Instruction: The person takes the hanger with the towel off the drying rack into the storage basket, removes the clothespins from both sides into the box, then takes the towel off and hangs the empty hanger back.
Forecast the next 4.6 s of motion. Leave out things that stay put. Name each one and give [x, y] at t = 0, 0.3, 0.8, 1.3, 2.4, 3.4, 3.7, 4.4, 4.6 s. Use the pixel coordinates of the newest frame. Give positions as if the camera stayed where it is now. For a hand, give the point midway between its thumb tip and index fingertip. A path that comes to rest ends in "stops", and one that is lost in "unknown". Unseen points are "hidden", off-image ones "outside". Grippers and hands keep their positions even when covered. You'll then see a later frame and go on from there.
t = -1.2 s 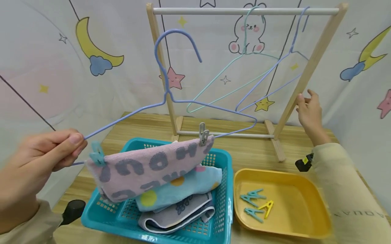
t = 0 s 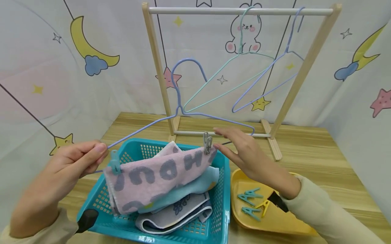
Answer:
pink towel with grey letters: [158, 178] [159, 179] [157, 181] [157, 181] [159, 181] [158, 182] [157, 185] [150, 194] [150, 195]
grey clothespin: [208, 142] [208, 145] [205, 149] [206, 151] [243, 189] stops
teal clothespin: [115, 162] [118, 164] [116, 168] [115, 168] [117, 167] stops
left hand: [100, 158] [103, 160] [101, 162] [102, 163] [102, 163] [104, 163] stops
right hand: [211, 138] [205, 139] [203, 149] [205, 149] [240, 152] [173, 156] [152, 159] [130, 173] [127, 174]

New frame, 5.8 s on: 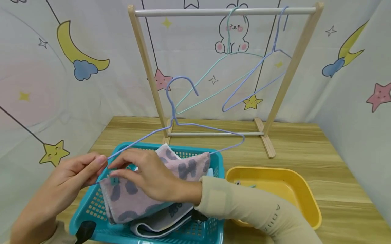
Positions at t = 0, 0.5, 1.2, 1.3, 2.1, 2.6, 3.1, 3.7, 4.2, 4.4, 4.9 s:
blue wire hanger: [174, 123] [171, 122] [171, 122] [172, 122] [170, 121] [169, 121] [169, 121] [166, 121] [163, 119] [161, 117] [154, 113]
pink towel with grey letters: [141, 199] [142, 194] [148, 187] [148, 186] [150, 184] [150, 184] [150, 184] [149, 185] [146, 184] [145, 177] [144, 158]
teal clothespin: [114, 176] [117, 170] [164, 157] [172, 157] [245, 163] [245, 190] stops
left hand: [98, 169] [98, 167] [98, 167] [99, 167] [96, 168] [96, 167] [95, 168] [93, 169] [91, 169] [90, 168] [87, 166]
right hand: [109, 171] [116, 165] [160, 158] [169, 157] [240, 157] [226, 153] [181, 157] [172, 160] [167, 154] [164, 147] [161, 126]

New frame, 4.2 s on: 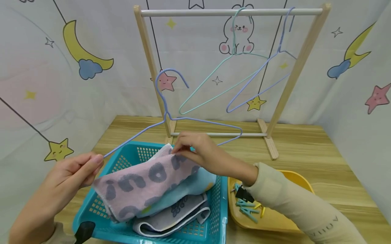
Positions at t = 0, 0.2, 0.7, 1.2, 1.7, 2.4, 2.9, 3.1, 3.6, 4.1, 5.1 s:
blue wire hanger: [167, 119] [165, 117] [158, 113] [154, 111] [149, 111] [137, 106] [137, 108] [136, 107] [140, 96] [146, 66] [169, 45]
pink towel with grey letters: [150, 183] [148, 176] [147, 158] [163, 140] [170, 135] [167, 169] stops
left hand: [96, 168] [95, 167] [92, 164] [94, 162] [90, 162] [79, 161] [79, 161] [79, 160] [88, 147] [98, 116] [129, 89]
right hand: [171, 153] [168, 147] [165, 126] [183, 92] [187, 84] [180, 132] [205, 137] [220, 137] [262, 122] [283, 100] [280, 96]

